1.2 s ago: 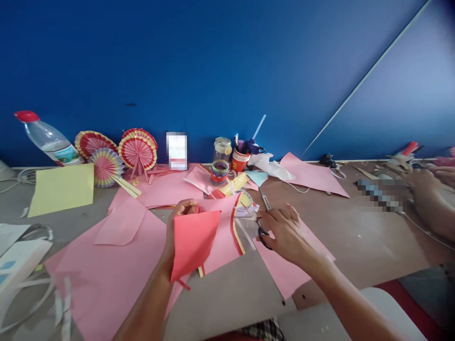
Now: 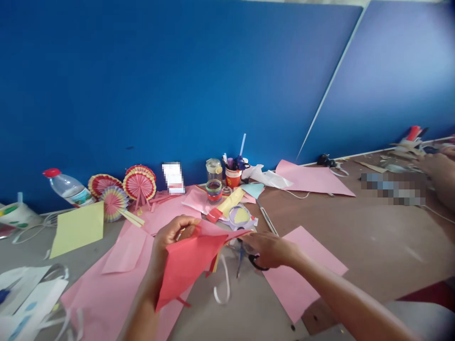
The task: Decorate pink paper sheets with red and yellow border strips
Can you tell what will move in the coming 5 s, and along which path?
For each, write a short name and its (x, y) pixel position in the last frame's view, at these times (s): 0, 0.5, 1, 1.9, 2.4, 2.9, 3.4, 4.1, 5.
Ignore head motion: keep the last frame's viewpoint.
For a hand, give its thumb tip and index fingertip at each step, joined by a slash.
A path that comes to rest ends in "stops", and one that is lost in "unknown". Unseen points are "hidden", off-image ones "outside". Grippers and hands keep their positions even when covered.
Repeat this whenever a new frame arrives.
large red paper sheet: (185, 265) (191, 255) (191, 257) (250, 272) (243, 269) (243, 268) (242, 265) (231, 242) (230, 254)
pink sheet with red and yellow borders: (215, 229) (212, 226) (212, 237) (180, 288) (197, 278) (200, 280) (200, 277) (197, 270) (194, 277)
black-handled scissors: (242, 250) (239, 251) hidden hidden hidden (242, 259) stops
left hand: (193, 226)/(194, 225) (184, 228)/(189, 222) (187, 229)/(193, 223) (207, 240)/(204, 249) (211, 241)/(210, 249) (211, 238)/(211, 247) (214, 237)/(210, 244) (205, 230)/(200, 238) (207, 232)/(205, 240)

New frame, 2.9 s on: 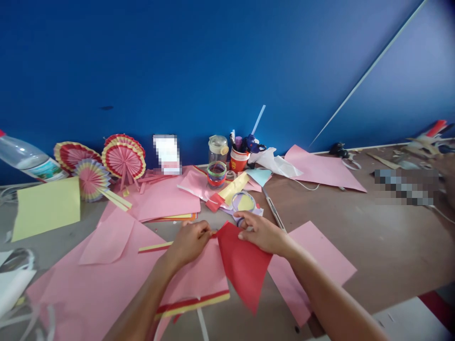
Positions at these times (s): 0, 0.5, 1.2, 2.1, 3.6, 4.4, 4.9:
large red paper sheet: (245, 265) (246, 264) (232, 240) (230, 252) (226, 289) (222, 294) (251, 297)
pink sheet with red and yellow borders: (197, 277) (197, 275) (193, 266) (190, 274) (183, 286) (184, 287) (187, 271)
left hand: (210, 230)/(210, 239) (214, 229)/(209, 237) (204, 220)/(198, 229) (207, 223)/(203, 231) (219, 240)/(218, 246) (220, 234)/(217, 244) (209, 226)/(210, 230)
right hand: (239, 235)/(232, 217) (244, 234)/(236, 218) (249, 226)/(239, 201) (256, 225)/(250, 208) (228, 241)/(221, 241) (227, 236)/(225, 243) (236, 237)/(231, 243)

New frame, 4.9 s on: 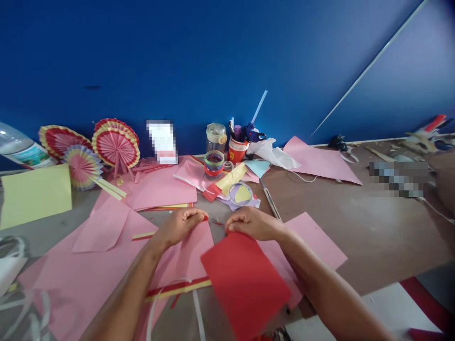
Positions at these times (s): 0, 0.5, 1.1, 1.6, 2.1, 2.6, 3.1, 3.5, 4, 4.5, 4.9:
large red paper sheet: (245, 282) (258, 268) (250, 276) stops
pink sheet with red and yellow borders: (182, 259) (189, 260) (191, 264) (190, 266) (189, 262) (187, 262) (187, 262) (188, 262) (186, 262) stops
left hand: (205, 215)/(206, 219) (206, 220)/(213, 211) (212, 224)/(211, 225) (211, 224)/(209, 226) (207, 224)/(205, 228) (202, 227)/(198, 233) (201, 223)/(201, 225) (203, 222)/(207, 229) (197, 219)/(207, 217) stops
right hand: (232, 226)/(227, 232) (240, 216)/(232, 215) (221, 233)/(214, 211) (217, 233)/(212, 211) (218, 230)/(214, 212) (220, 228)/(215, 211) (219, 228)/(214, 211) (220, 227)/(212, 210) (223, 221)/(216, 219) (216, 224)/(214, 225) (229, 193)/(224, 195)

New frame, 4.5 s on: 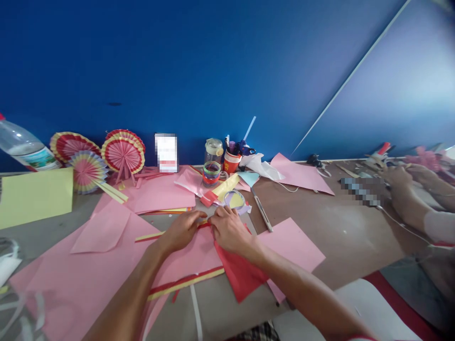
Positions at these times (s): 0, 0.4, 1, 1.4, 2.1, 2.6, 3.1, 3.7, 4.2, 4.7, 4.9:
thin roll of white tape: (235, 200) (235, 200) (235, 200) (235, 200) (235, 200) (235, 200) (224, 201) (210, 203) (209, 201) (216, 196) (214, 198)
left hand: (199, 221)/(207, 218) (198, 222)/(205, 218) (196, 213)/(201, 213) (196, 212)/(200, 212) (197, 212)/(200, 216) (196, 212)/(200, 216) (196, 212)/(200, 217) (193, 209)/(195, 201) (199, 212)/(199, 192) (204, 216)/(209, 199) (203, 215)/(202, 193)
right hand: (213, 226)/(211, 228) (226, 198)/(221, 200) (220, 175)/(212, 171) (227, 162)/(221, 158) (223, 177)/(217, 167) (217, 176)/(213, 173) unknown

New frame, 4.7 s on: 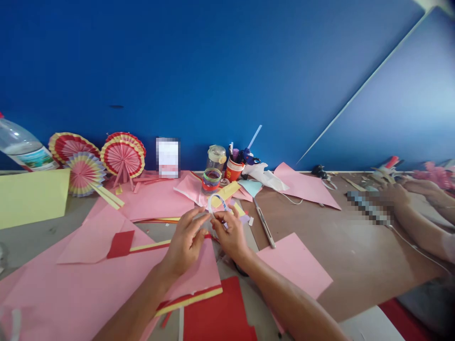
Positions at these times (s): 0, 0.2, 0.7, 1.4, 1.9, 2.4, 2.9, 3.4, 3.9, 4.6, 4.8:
thin roll of white tape: (217, 206) (215, 207) (218, 208) (212, 211) (214, 214) (216, 211) (216, 213) (246, 194) (236, 199) stops
left hand: (203, 230)/(209, 211) (203, 228)/(202, 204) (207, 233)/(212, 211) (200, 224)/(203, 225) (201, 225)/(204, 226) (200, 224)/(203, 227) (200, 227)/(204, 230) (185, 213)/(186, 213) (200, 222)/(207, 212) (211, 232)/(219, 216) (207, 228)/(218, 218)
right hand: (214, 220)/(213, 224) (211, 223)/(210, 227) (213, 221)/(211, 226) (210, 228)/(208, 229) (215, 232)/(212, 235) (218, 227)/(214, 228) (222, 226)/(220, 230) (244, 205)/(237, 207) (222, 218)/(217, 220) (222, 219)/(219, 224) (221, 220)/(219, 227)

